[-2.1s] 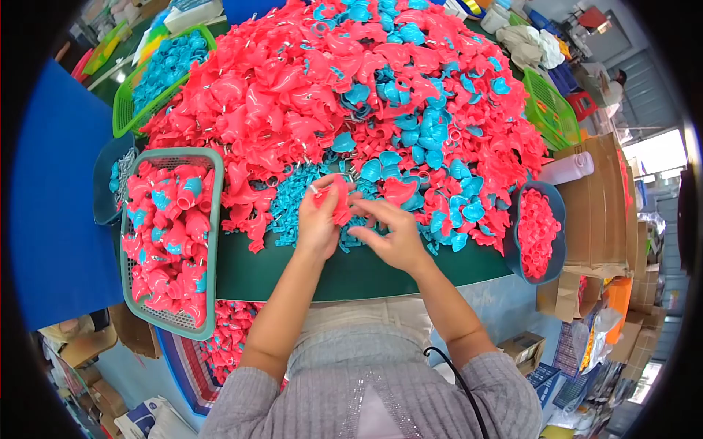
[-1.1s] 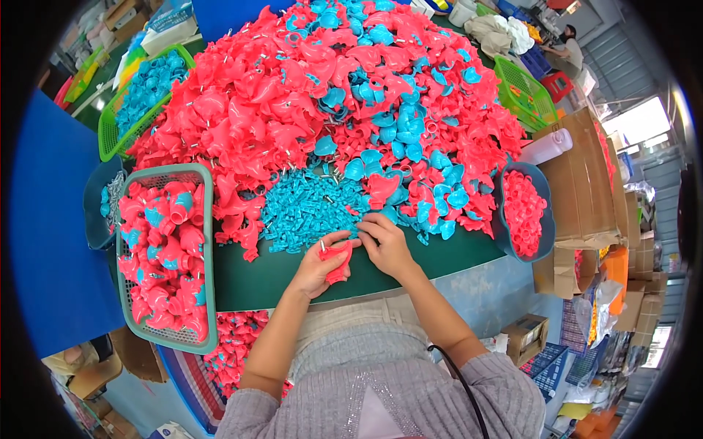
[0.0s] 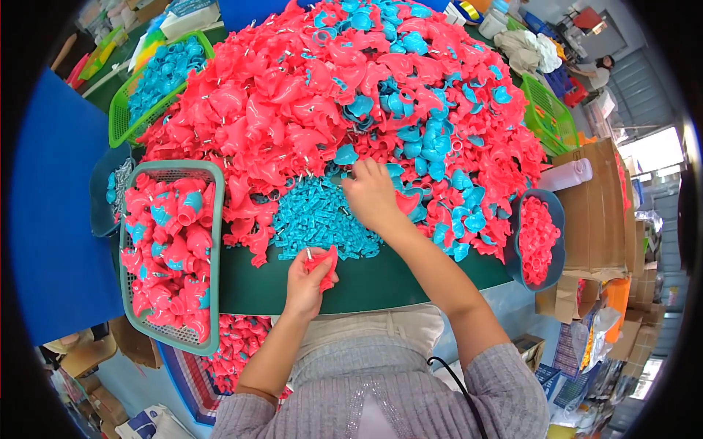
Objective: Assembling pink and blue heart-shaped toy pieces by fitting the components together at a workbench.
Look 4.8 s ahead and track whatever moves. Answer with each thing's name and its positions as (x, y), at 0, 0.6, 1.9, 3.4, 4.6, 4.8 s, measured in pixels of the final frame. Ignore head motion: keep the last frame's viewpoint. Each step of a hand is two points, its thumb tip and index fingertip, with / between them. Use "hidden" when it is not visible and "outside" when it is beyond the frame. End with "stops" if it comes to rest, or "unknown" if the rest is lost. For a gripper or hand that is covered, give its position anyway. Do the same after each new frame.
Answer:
pink toy shell half with metal pin: (323, 267) (335, 235) (320, 260) (348, 273) (346, 226) (347, 233)
left hand: (330, 259)/(326, 253) (337, 230)/(334, 220) (323, 254)/(322, 245) (356, 267)/(356, 258) (365, 225)/(349, 209) (324, 216)/(349, 212)
right hand: (350, 189)/(351, 183) (363, 193)/(359, 172) (360, 236)/(363, 228) (359, 264)/(355, 254) (387, 239)/(384, 236) (388, 246)/(386, 242)

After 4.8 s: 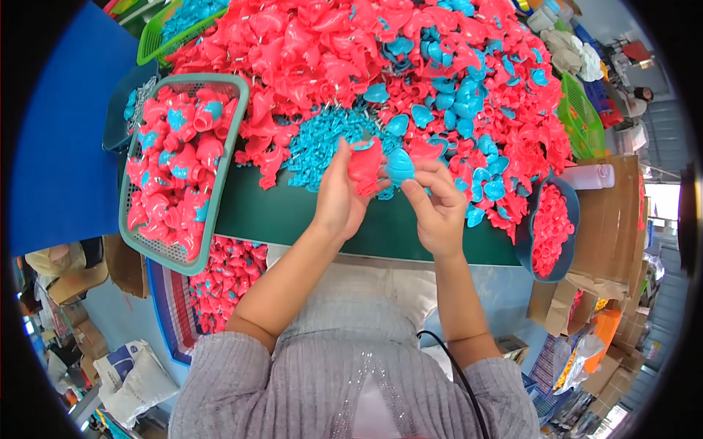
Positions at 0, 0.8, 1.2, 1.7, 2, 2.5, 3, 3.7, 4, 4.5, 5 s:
pink toy shell half with metal pin: (365, 165) (376, 166) (378, 172) (376, 175) (349, 173) (334, 179) (325, 193) (323, 201) stops
blue heart-shaped shell piece: (400, 167) (364, 174) (363, 182) (359, 181) (333, 178) (319, 187) (310, 201) (309, 209) stops
small blue plastic clip: (362, 145) (374, 151) (377, 159) (375, 160) (346, 156) (334, 163) (323, 178) (321, 186) (321, 189) stops
left hand: (345, 142)/(371, 144) (342, 152)/(380, 146) (346, 156)/(382, 152) (340, 161)/(374, 157) (323, 156)/(355, 155) (310, 161)/(342, 161) (300, 175)/(332, 175) (300, 184)/(329, 182) (297, 182)/(325, 183) (302, 182)/(332, 187) (299, 183)/(329, 187)
right hand: (406, 184)/(404, 180) (374, 190)/(375, 183) (376, 200)/(377, 193) (371, 199)/(381, 179) (439, 175)/(447, 156) (403, 164)/(405, 155) (493, 138)/(502, 131) (509, 111)/(515, 98) (529, 120)/(549, 129) (531, 130)/(545, 132) (508, 120)/(523, 116)

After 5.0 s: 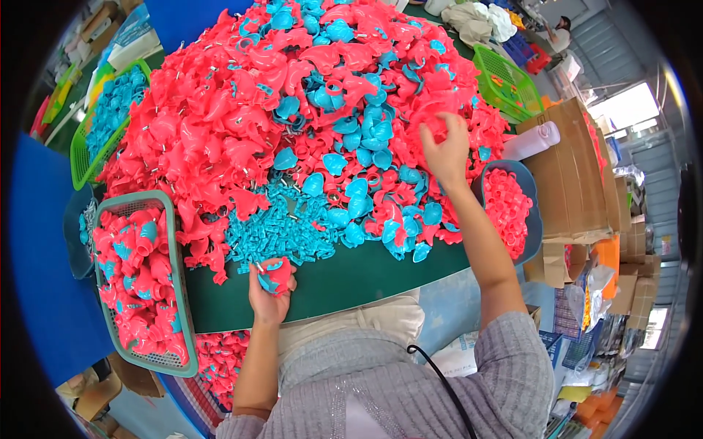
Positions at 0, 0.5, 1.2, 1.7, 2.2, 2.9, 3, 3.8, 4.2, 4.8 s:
pink toy shell half with metal pin: (279, 274) (279, 273) (277, 272) (278, 276) (280, 277) (284, 275) (285, 274) (285, 280) (303, 254) (286, 274)
blue heart-shaped shell piece: (267, 283) (268, 282) (266, 282) (266, 284) (269, 285) (272, 282) (273, 282) (272, 288) (288, 261) (274, 283)
small blue plastic clip: (274, 266) (275, 264) (273, 263) (274, 266) (275, 267) (279, 264) (280, 264) (281, 270) (298, 239) (279, 262)
left hand: (248, 264)/(276, 259) (249, 263)/(277, 258) (248, 262)/(277, 257) (247, 264)/(276, 261) (250, 266)/(277, 262) (252, 264)/(282, 259) (252, 264)/(283, 259) (252, 267)/(283, 266) (263, 241)/(306, 238) (257, 262)/(291, 259)
right hand: (426, 126)/(441, 116) (469, 147)/(471, 139) (371, 215)/(406, 175) (373, 241)/(399, 185) (409, 171)/(425, 141) (350, 144)/(350, 131) (319, 173)/(318, 157) (424, 119)/(439, 100) (422, 115)/(433, 109) (377, 138)/(379, 121)

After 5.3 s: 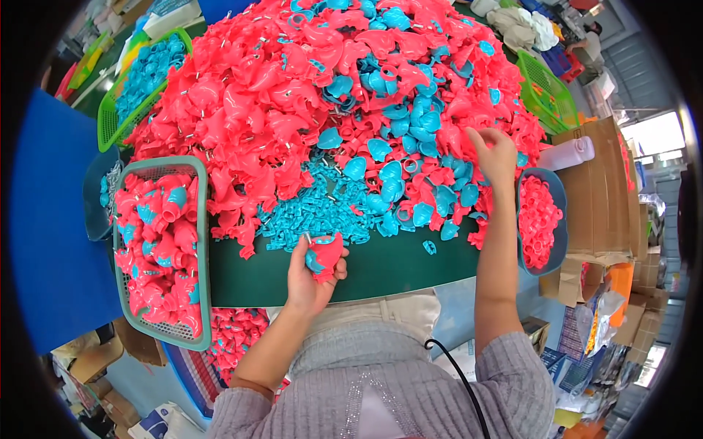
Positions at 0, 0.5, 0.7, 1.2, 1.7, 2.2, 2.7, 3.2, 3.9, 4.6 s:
pink toy shell half with metal pin: (327, 255) (314, 246) (336, 224) (334, 232) (334, 247) (330, 253) (330, 260) (328, 241) (281, 236) (274, 238)
blue heart-shaped shell piece: (313, 261) (301, 256) (327, 242) (329, 241) (327, 249) (324, 265) (318, 267) (319, 251) hidden hidden
pink toy shell cover half: hidden (485, 152) (394, 214) (354, 222) (347, 245) (340, 250) (338, 259) (334, 237) (285, 233) (279, 237)
small blue plastic clip: (323, 240) (308, 233) hidden hidden hidden hidden hidden hidden hidden hidden
left hand: (298, 237)/(334, 240) (287, 232)/(322, 231) (316, 212)/(337, 207) (320, 214)/(332, 206) (295, 225)/(342, 215) (352, 260)/(345, 233) (333, 260)/(331, 242) (338, 241)/(326, 228) (263, 222)/(286, 221) (251, 234)/(278, 226)
right hand: (476, 129)/(482, 130) (499, 145)/(491, 139) (423, 197)/(413, 194) (355, 242)/(362, 208) (348, 267)/(347, 235) (344, 282)/(342, 239) (352, 253)/(342, 237) (350, 231)/(335, 224) (335, 176)/(338, 170) (329, 211)/(337, 199)

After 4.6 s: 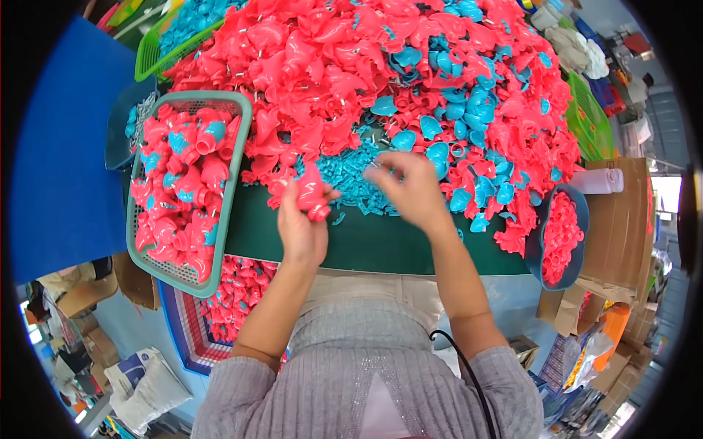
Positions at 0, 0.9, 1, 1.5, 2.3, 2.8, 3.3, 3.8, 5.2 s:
pink toy shell half with metal pin: (310, 191) (351, 145) (351, 145) (321, 190) hidden hidden hidden hidden hidden
pink toy shell cover half: (315, 191) (357, 143) (357, 143) (327, 188) hidden hidden hidden hidden hidden
pink toy shell half with metal pin: hidden hidden hidden hidden hidden (343, 130) (340, 192) (340, 137) (371, 185)
small pink ring collar: hidden (381, 171) (379, 174) (341, 207) hidden hidden hidden hidden hidden
left hand: (287, 182)/(316, 179) (325, 135)/(370, 136) (324, 138)/(371, 138) (294, 192)/(304, 176) (316, 219)/(309, 197) (334, 217)/(325, 201) (336, 191)/(337, 181) (339, 150)/(341, 122) (368, 191)/(370, 171)
right hand: (372, 175)/(382, 165) (371, 190)/(391, 155) (373, 190)/(391, 166) (347, 212)/(353, 192) (407, 134)/(408, 124) (354, 132)/(359, 120) (377, 166)/(378, 163) (390, 152)/(391, 141) (384, 164)/(380, 159)

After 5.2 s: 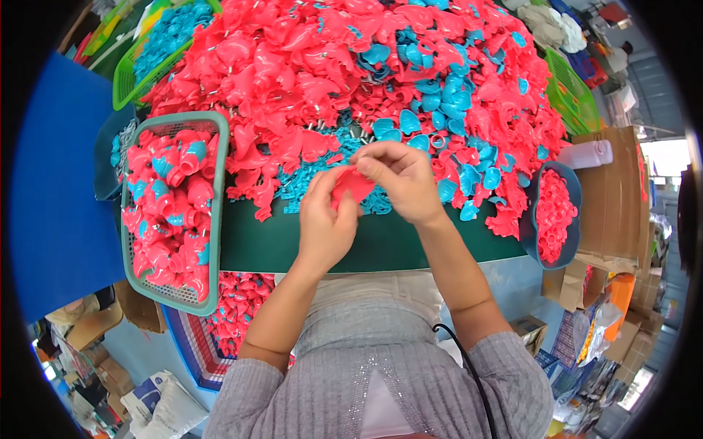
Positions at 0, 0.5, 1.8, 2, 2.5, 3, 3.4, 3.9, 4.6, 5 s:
pink toy shell half with metal pin: (353, 187) (351, 213) (364, 181) (365, 184) (369, 192) (349, 203) (331, 204) (339, 206) (346, 181) (327, 196)
blue heart-shaped shell piece: hidden hidden (361, 198) (360, 200) (358, 206) (339, 218) (320, 218) (328, 219) (336, 195) (319, 211)
left hand: (350, 193)/(351, 173) (354, 215)/(352, 199) (327, 179)/(362, 166) (329, 180)/(363, 166) (332, 186)/(368, 175) (330, 192)/(348, 189) (311, 194)/(331, 191) (319, 193)/(341, 191) (329, 167)/(343, 163) (315, 183)/(322, 181)
right hand: (362, 165)/(358, 160) (354, 185)/(354, 173) (371, 212)/(373, 205) (371, 212)/(372, 207) (371, 219)/(372, 213) (408, 143)/(416, 131) (444, 106)/(456, 96) (474, 125)/(486, 104) (429, 158)/(426, 136) (376, 185)/(378, 178)

